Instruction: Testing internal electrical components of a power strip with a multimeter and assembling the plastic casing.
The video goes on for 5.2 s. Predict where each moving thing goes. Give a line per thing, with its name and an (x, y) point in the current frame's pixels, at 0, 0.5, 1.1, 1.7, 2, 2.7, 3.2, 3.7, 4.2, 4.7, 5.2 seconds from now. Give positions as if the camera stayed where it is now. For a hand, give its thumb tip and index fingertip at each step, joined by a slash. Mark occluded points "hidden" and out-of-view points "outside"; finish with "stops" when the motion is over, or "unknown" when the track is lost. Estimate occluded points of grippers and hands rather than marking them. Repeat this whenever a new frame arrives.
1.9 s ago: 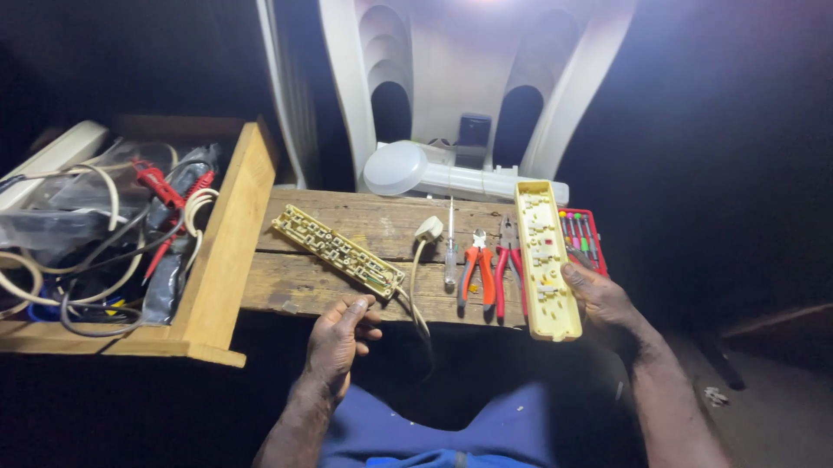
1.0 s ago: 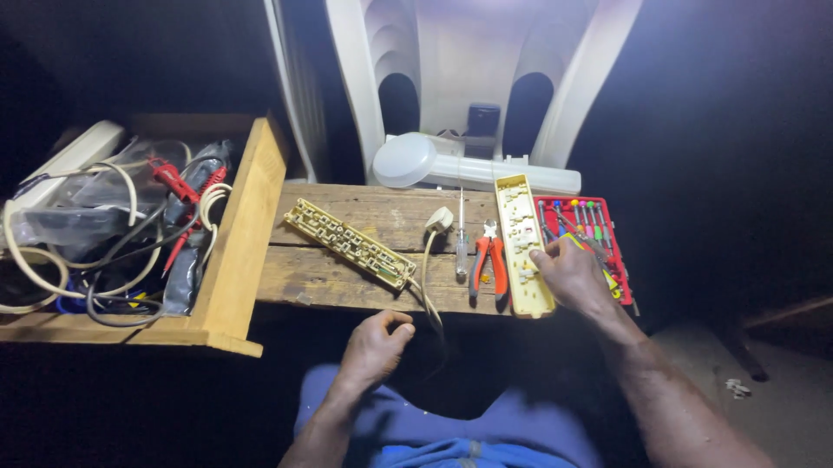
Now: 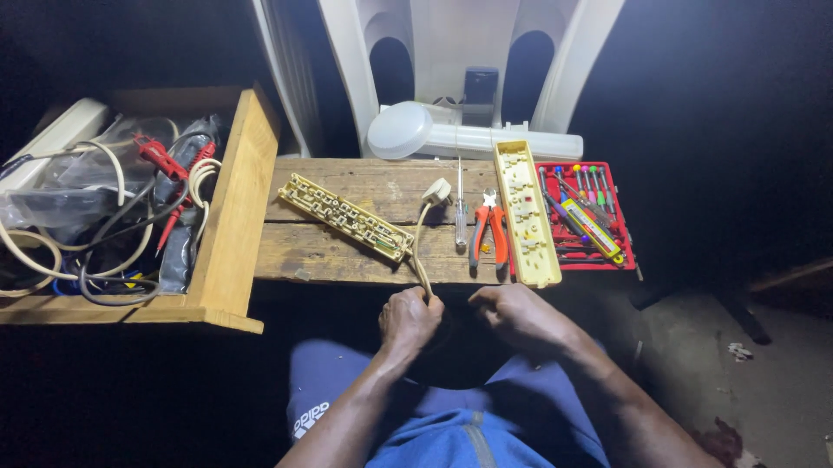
power strip base with metal contacts: (345, 218) (345, 218) (345, 218) (345, 218) (345, 218) (345, 218) (345, 218) (345, 218) (345, 218) (323, 216) (321, 218)
white plug with cord: (437, 191) (434, 197) (405, 221) (402, 222) (402, 221) (356, 276) (372, 302) (401, 314) (415, 314) (427, 314) (438, 315)
left hand: (435, 299)/(429, 307) (420, 298)/(419, 309) (421, 291)/(417, 308) (418, 286)/(404, 290) (404, 232)/(381, 239) (361, 284)/(353, 290) (377, 310)/(363, 323) (372, 304)/(367, 316) (419, 320)/(424, 316) (392, 289)/(399, 294) (401, 289)/(402, 297)
right hand: (479, 302)/(472, 310) (427, 285)/(420, 280) (441, 308)/(429, 303) (417, 315)/(406, 298) (423, 318)/(412, 298) (437, 314)/(431, 305) (459, 314)/(451, 311) (463, 317)/(453, 313) (461, 315)/(469, 332) (503, 348)/(504, 346) (468, 355)/(472, 349)

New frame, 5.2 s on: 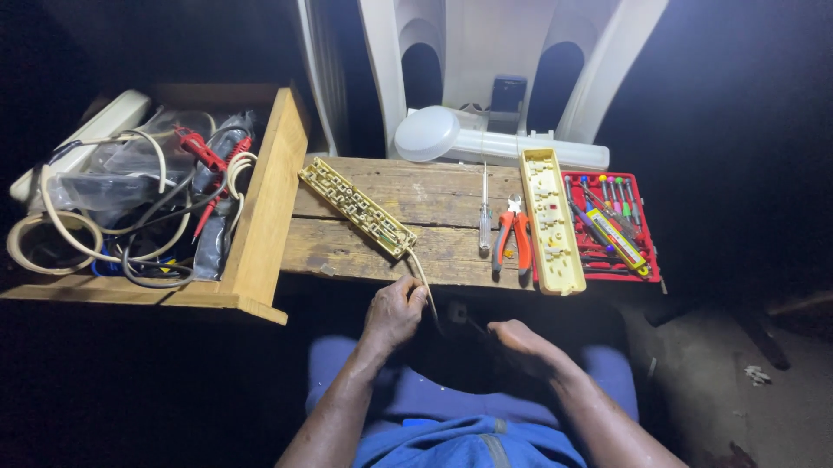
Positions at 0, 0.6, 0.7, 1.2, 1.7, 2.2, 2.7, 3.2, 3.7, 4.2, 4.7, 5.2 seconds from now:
power strip base with metal contacts: (358, 208) (354, 210) (354, 210) (354, 210) (354, 210) (354, 210) (354, 179) (369, 180) (376, 185) (381, 179) stops
white plug with cord: (458, 313) (446, 261) (455, 232) (526, 174) (447, 273) (409, 242) (406, 228) (446, 262) (459, 273) (431, 267) (425, 262) (399, 270)
left hand: (424, 285)/(424, 293) (427, 322)/(429, 312) (431, 328)/(433, 323) (464, 382)/(483, 377) (444, 301)/(431, 317) (400, 280)/(406, 286) (385, 267)/(395, 272) (445, 306)/(452, 306) (490, 326)/(472, 294) (449, 294)/(463, 336) (426, 287)/(449, 324) (396, 292)/(412, 306)
right hand: (485, 356)/(489, 351) (499, 297)/(490, 316) (507, 283)/(485, 287) (530, 241)/(507, 240) (432, 337)/(425, 338) (478, 335)/(487, 332) (457, 324)/(455, 327) (485, 300)/(486, 318) (482, 299)/(487, 316) (514, 352)/(489, 345) (478, 398)/(461, 406) (498, 387)/(499, 390)

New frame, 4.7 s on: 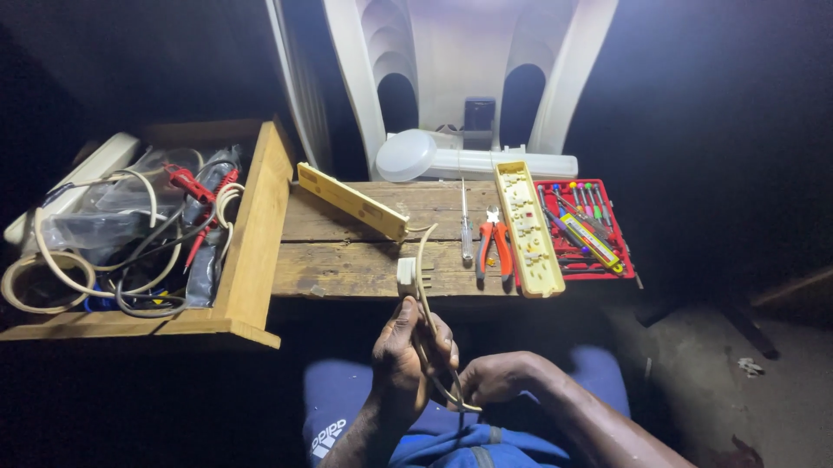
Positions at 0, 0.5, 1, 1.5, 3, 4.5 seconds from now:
white plug with cord: (407, 274) (383, 284) (381, 287) (400, 298) (408, 298) (440, 296)
left hand: (407, 296)/(432, 329) (381, 305)/(398, 317) (375, 310)/(377, 334) (389, 319)/(384, 340) (415, 328)/(411, 331) (435, 342)/(431, 344)
right hand: (470, 404)/(454, 414) (488, 390)/(489, 393) (526, 349)/(497, 341) (562, 276)/(525, 270) (486, 308)/(509, 326) (438, 321)/(452, 322)

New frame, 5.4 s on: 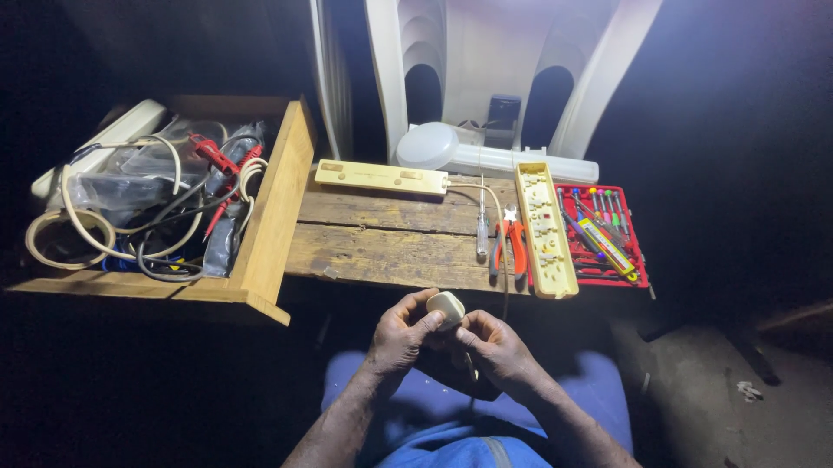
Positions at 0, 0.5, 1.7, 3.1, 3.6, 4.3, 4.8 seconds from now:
white plug with cord: (445, 309) (441, 308) (461, 337) (457, 270) (428, 267) (416, 271) (418, 264)
left hand: (443, 314)/(441, 293) (444, 315)/(435, 295) (404, 298)/(411, 286) (436, 294)/(451, 259) (431, 275)/(426, 259) (416, 274)/(424, 258) (410, 223)/(421, 218)
right hand: (455, 330)/(460, 336) (440, 338)/(459, 313) (449, 349)/(473, 328) (445, 279)/(465, 259) (495, 236)/(504, 228) (452, 234)/(454, 234) (454, 250)/(457, 241)

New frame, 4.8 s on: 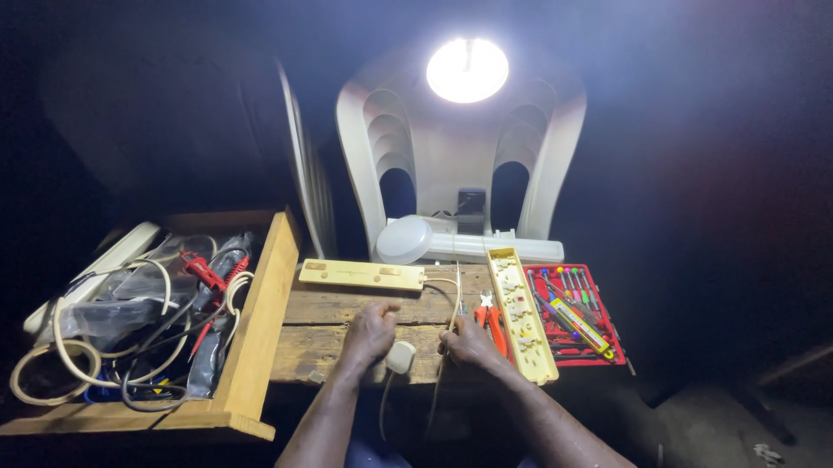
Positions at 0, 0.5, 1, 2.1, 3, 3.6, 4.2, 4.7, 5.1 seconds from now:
power strip base with metal contacts: (362, 276) (363, 276) (361, 274) (360, 273) (361, 304) (356, 310) (353, 316) (356, 315) (383, 310)
white plug with cord: (401, 356) (406, 352) (399, 381) hidden hidden hidden hidden hidden hidden
left hand: (390, 317)/(401, 309) (370, 286)/(379, 268) (386, 299)/(388, 284) (363, 283)/(375, 264) (375, 315)/(372, 310) (375, 322)/(375, 317) (347, 288)/(349, 282) (312, 346)/(308, 333) (336, 336)/(339, 326)
right hand: (435, 340)/(438, 329) (433, 343)/(440, 332) (446, 328)/(451, 326) (454, 317)/(457, 318) (473, 348)/(474, 342) (481, 331)/(478, 329) (445, 324)/(443, 318) (405, 361)/(418, 328) (414, 361)/(438, 341)

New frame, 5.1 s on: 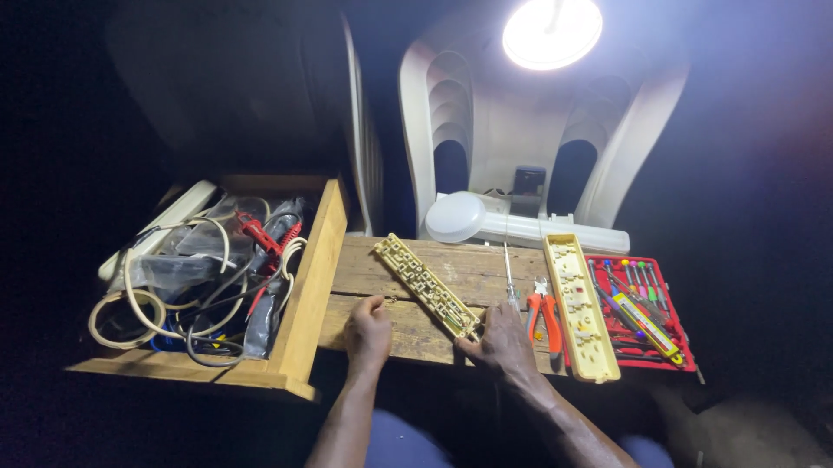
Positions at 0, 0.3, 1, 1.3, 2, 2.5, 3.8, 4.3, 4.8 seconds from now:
power strip base with metal contacts: (428, 287) (424, 287) (425, 292) (429, 292) (427, 290) (428, 293) (405, 282) (404, 274) (401, 269)
red multimeter test probes: (258, 233) (258, 233) (258, 233) (258, 233) (258, 233) (258, 233) (240, 219) (258, 212) (285, 155)
left hand: (380, 309)/(382, 299) (382, 287)/(386, 280) (362, 263)/(368, 251) (366, 261)/(371, 257) (368, 264)/(374, 258) (368, 263)/(375, 256) (275, 223)/(268, 228) (279, 231)/(261, 217) (295, 206)/(280, 167)
right hand: (457, 342)/(482, 324) (461, 341)/(482, 320) (461, 343)/(481, 317) (459, 342)/(476, 304) (454, 334)/(470, 308) (469, 348)/(481, 299) (436, 295)/(428, 278) (412, 302)/(404, 300) (365, 253)/(356, 232)

